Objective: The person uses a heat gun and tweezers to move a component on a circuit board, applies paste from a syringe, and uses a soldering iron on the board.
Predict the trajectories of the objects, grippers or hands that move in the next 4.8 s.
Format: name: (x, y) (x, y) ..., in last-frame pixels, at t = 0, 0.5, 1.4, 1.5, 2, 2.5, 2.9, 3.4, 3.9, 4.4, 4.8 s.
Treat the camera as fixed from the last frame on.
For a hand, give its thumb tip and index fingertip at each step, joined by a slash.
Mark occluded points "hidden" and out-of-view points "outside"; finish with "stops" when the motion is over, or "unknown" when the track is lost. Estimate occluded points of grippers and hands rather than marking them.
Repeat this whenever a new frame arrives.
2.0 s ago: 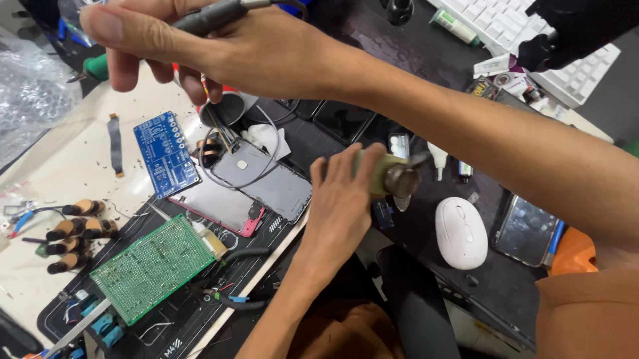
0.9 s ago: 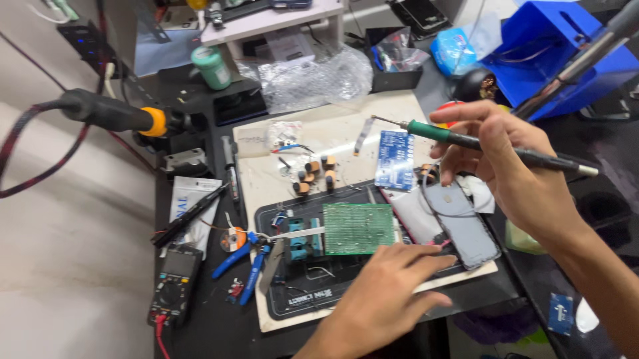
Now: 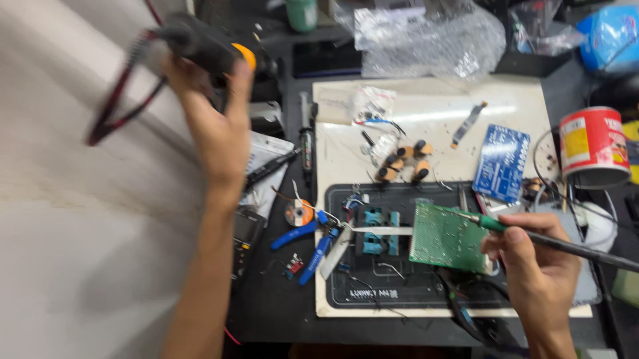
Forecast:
green-collared soldering iron: (534, 237) (479, 228) (465, 240) (452, 239) (450, 226) (490, 216) (436, 229) (427, 232) (429, 232) stops
black and orange heat gun: (212, 52) (52, 93) (137, 254) (131, 257) (112, 258) (120, 237) (127, 222) (120, 223) (121, 224) (125, 220) (128, 218)
small flux bottle with white nozzle: (531, 324) (531, 324) (531, 324) (531, 324) (392, 212) (415, 202) (358, 212) (345, 210) (349, 210) (352, 210) (355, 208)
left hand: (247, 67)/(189, 38) (7, 135)/outside (129, 324)/(128, 191) (122, 331)/(121, 196) (121, 332)/(141, 193) (150, 312)/(173, 172) (152, 292)/(176, 168) (151, 294)/(176, 171) (151, 294)/(174, 174) (149, 290)/(174, 171) (148, 288)/(176, 168)
right hand: (510, 233)/(506, 224) (456, 228)/(454, 215) (436, 227)/(435, 213) (409, 247)/(429, 224) (416, 239)/(433, 213) (443, 219)/(481, 210) (395, 227)/(429, 227) (386, 226)/(419, 227) (388, 226)/(417, 229) (389, 227)/(419, 232) (393, 225)/(421, 231)

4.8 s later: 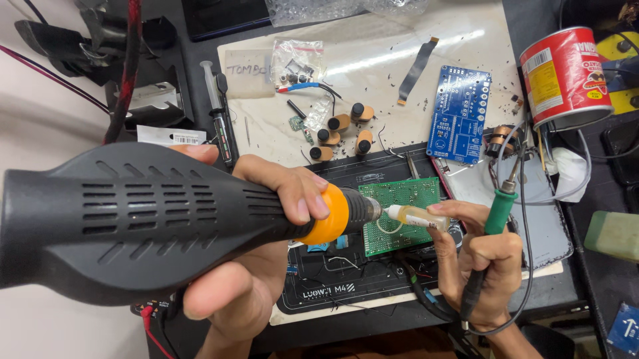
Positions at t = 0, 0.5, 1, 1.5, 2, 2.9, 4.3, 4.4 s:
green-collared soldering iron: (487, 247) (491, 246) (495, 247) (500, 254) (491, 258) (512, 255) (456, 303) (455, 303)
black and orange heat gun: (172, 211) (176, 210) (174, 210) (148, 217) (153, 225) (160, 222) (191, 207) (192, 207)
small flux bottle with white nozzle: (419, 217) (423, 216) (429, 216) (428, 235) (420, 240) (438, 236) (478, 200) (478, 200)
left hand: (186, 299)/(219, 137) (195, 294)/(221, 140) (192, 296)/(221, 140) (160, 310)/(192, 138) (163, 324)/(200, 141) (172, 321)/(212, 145) (192, 294)/(243, 143) (193, 294)/(245, 144)
right hand: (439, 231)/(472, 245) (442, 231)/(475, 244) (445, 230)/(478, 243) (448, 242)/(489, 254) (442, 245)/(480, 255) (463, 239)/(503, 252) (421, 281)/(429, 268) (421, 280)/(429, 267)

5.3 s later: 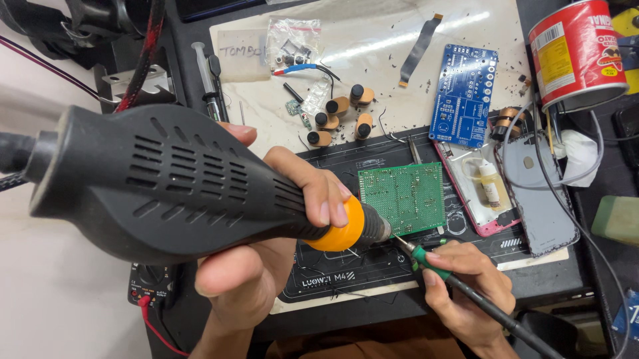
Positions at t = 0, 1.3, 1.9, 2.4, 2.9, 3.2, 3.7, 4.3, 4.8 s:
green-collared soldering iron: (463, 291) (457, 289) (462, 280) (451, 285) (449, 286) stops
black and orange heat gun: (205, 187) (195, 183) (202, 182) (191, 180) (193, 179) (191, 179) (189, 180) (187, 175) (182, 172)
left hand: (204, 275)/(255, 122) (198, 276)/(248, 123) (197, 276)/(252, 121) (193, 276)/(246, 123) (194, 272)/(246, 121) (192, 275)/(245, 119) (191, 277)/(242, 120) (187, 274)/(241, 119) (182, 268)/(235, 116)
right hand: (427, 268)/(435, 254) (423, 268)/(432, 254) (428, 267)/(435, 251) (422, 269)/(428, 254) (418, 272)/(426, 257) (414, 274)/(423, 261) (417, 273)/(424, 254) stops

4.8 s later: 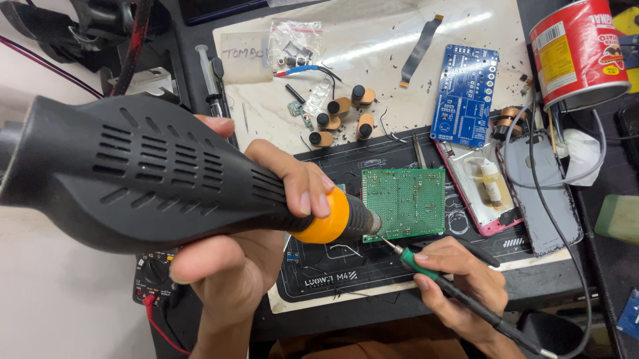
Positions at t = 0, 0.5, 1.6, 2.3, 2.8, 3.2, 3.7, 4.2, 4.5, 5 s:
green-collared soldering iron: (446, 286) (458, 276) (451, 257) stops
black and orange heat gun: (180, 174) (160, 171) (139, 172) (148, 168) (157, 168) (159, 168) (163, 166) (169, 168) (171, 167) (176, 167)
left hand: (178, 267)/(233, 118) (169, 259)/(214, 113) (152, 263)/(196, 109) (164, 261)/(197, 107) (174, 256)/(203, 107) (175, 256)/(206, 108) (180, 255)/(211, 109) (188, 253)/(216, 108) (190, 256)/(216, 108) (194, 252)/(220, 107)
right hand: (417, 273)/(423, 255) (423, 260)/(431, 244) (424, 244)/(428, 223) (423, 244)/(426, 227) (427, 243)/(430, 228) (425, 245)/(429, 227) (426, 243)/(430, 228) (429, 244)/(432, 229) (427, 244)/(433, 229) (424, 247)/(430, 230)

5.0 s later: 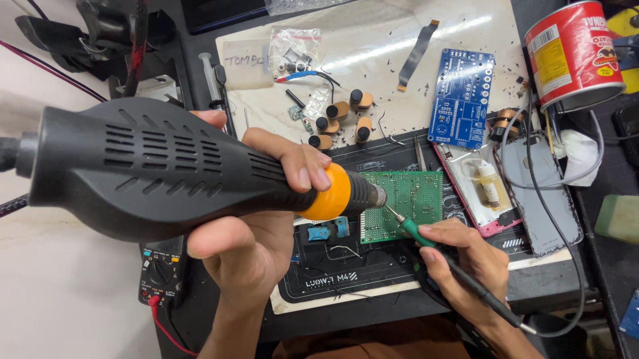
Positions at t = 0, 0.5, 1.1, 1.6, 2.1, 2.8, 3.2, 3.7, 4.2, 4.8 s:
black and orange heat gun: (184, 168) (189, 169) (190, 169) (203, 169) (203, 168) (203, 169) (205, 169) (206, 169) (198, 170) (194, 170)
left hand: (202, 246)/(225, 112) (204, 244)/(230, 111) (206, 245)/(232, 109) (219, 244)/(241, 111) (217, 243)/(241, 110) (216, 244)/(241, 112) (224, 240)/(241, 110) (223, 244)/(242, 113) (212, 247)/(237, 114) (209, 249)/(233, 111)

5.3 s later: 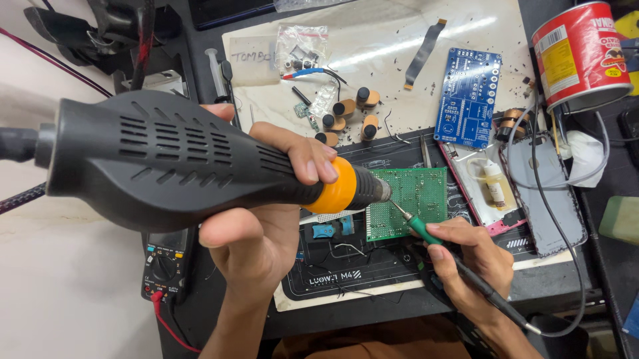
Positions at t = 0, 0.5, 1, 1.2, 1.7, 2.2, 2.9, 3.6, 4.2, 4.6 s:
green-collared soldering iron: (452, 259) (494, 274) outside (606, 217) (505, 197) (460, 264) (451, 257) (445, 263) (440, 261) (447, 262)
black and orange heat gun: (195, 160) (184, 157) (176, 159) (178, 157) (188, 154) (185, 156) (176, 157) stops
left hand: (212, 237)/(233, 104) (205, 235)/(227, 101) (203, 235)/(223, 101) (199, 239)/(223, 101) (207, 239)/(227, 106) (202, 236)/(227, 97) (194, 237)/(217, 102) stops
right hand: (433, 245)/(437, 229) (470, 250)/(484, 236) (605, 197)/(614, 188) (592, 199)/(593, 189) (477, 182)/(478, 170) (439, 251)/(444, 236) (428, 246)/(435, 232) (420, 249)/(430, 233) stops

